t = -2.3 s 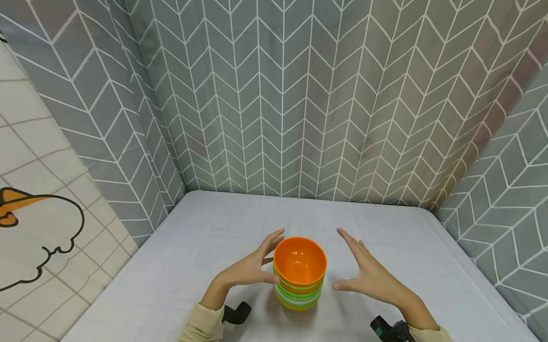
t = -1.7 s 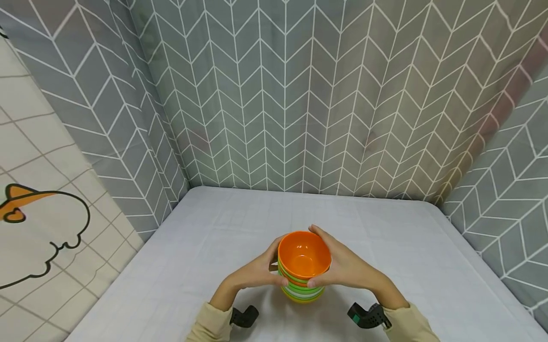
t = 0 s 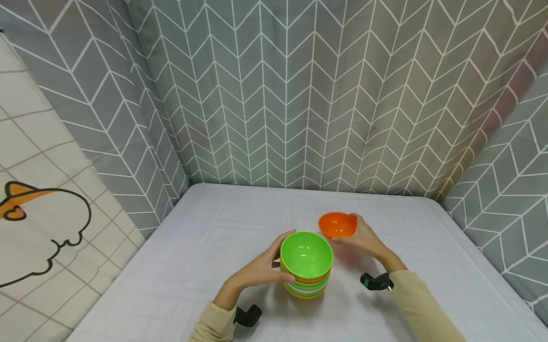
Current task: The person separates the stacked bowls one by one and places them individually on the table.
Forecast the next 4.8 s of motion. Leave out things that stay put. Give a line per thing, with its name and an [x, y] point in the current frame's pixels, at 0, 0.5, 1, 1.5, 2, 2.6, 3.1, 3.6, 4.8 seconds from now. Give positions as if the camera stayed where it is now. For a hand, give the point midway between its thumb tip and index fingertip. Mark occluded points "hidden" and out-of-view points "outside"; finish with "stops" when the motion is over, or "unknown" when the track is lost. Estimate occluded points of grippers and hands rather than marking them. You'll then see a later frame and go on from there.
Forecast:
green plastic bowl: [307, 255] [307, 255] [307, 255] [307, 255] [307, 255] [306, 254] [315, 244] [355, 242] [374, 264]
right hand: [341, 227] [341, 234] [342, 232] [338, 223] [313, 253] [308, 258] [318, 247] [357, 245] [379, 268]

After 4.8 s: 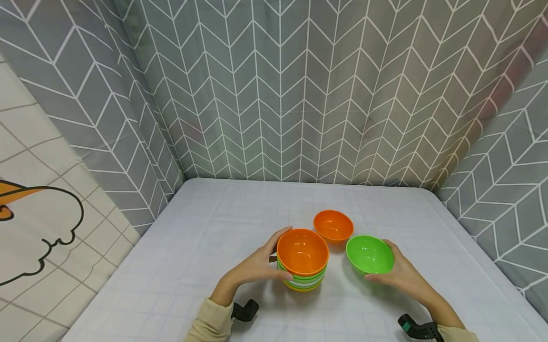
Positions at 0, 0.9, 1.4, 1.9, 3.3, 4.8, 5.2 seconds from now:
orange plastic bowl: [302, 253] [302, 253] [302, 253] [302, 253] [307, 235] [371, 218] [372, 219]
right hand: [375, 260] [379, 259] [370, 239] [304, 247] [310, 236] [379, 217] [379, 219]

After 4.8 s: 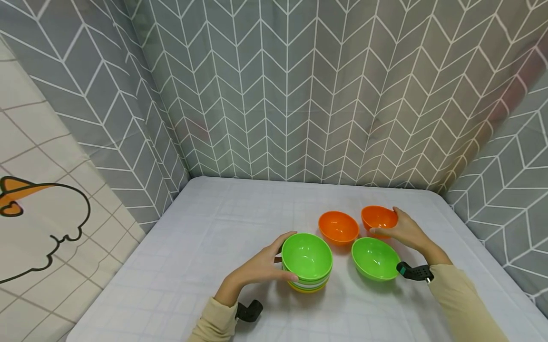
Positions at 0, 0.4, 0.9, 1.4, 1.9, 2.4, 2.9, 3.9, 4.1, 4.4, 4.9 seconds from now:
green plastic bowl: [307, 256] [307, 256] [307, 256] [307, 256] [307, 256] [307, 256] [307, 256] [305, 255] [306, 255] [308, 254] [321, 245]
right hand: [385, 219] [385, 221] [388, 224] [390, 226] [392, 215] [362, 210] [323, 237] [308, 262] [309, 261] [309, 258] [325, 249]

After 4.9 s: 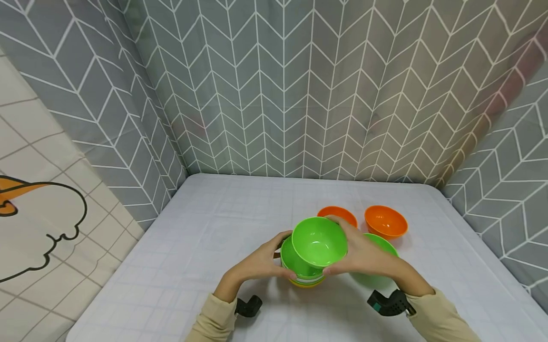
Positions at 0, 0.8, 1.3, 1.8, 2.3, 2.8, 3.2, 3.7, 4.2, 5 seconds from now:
green plastic bowl: [319, 242] [387, 233] [423, 239] [429, 251] [427, 258] stops
right hand: [323, 245] [392, 236] [432, 241] [437, 253] [435, 260] [432, 262] [433, 264] [441, 247] [393, 231] [317, 254]

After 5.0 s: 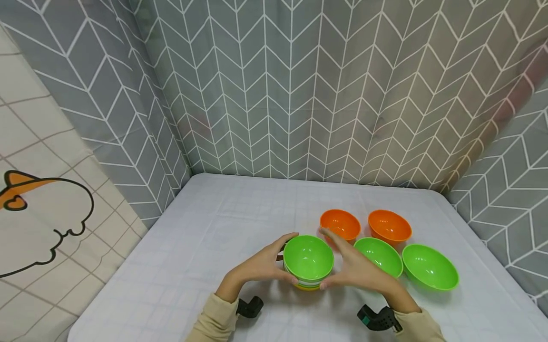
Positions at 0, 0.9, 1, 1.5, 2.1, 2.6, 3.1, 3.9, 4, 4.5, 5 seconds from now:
green plastic bowl: [308, 257] [309, 257] [309, 257] [308, 257] [312, 253] [327, 249] [346, 256] [362, 278] [362, 280] [360, 291] [360, 296]
right hand: [320, 256] [313, 259] [313, 259] [314, 257] [318, 254] [334, 252] [354, 261] [369, 283] [369, 285] [366, 296] [366, 302]

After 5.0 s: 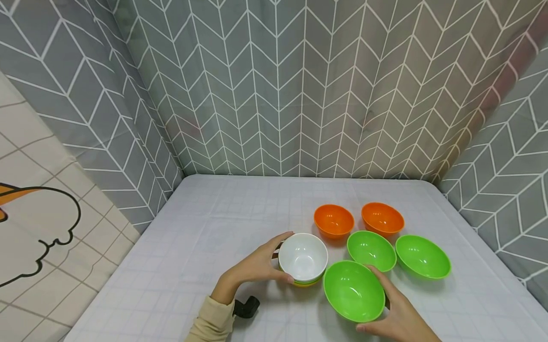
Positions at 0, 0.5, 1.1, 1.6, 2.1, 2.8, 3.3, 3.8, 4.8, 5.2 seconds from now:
right hand: [360, 296] [359, 301] [359, 301] [363, 302] [381, 295] [343, 257] [314, 257] [305, 259] [304, 265] [306, 260]

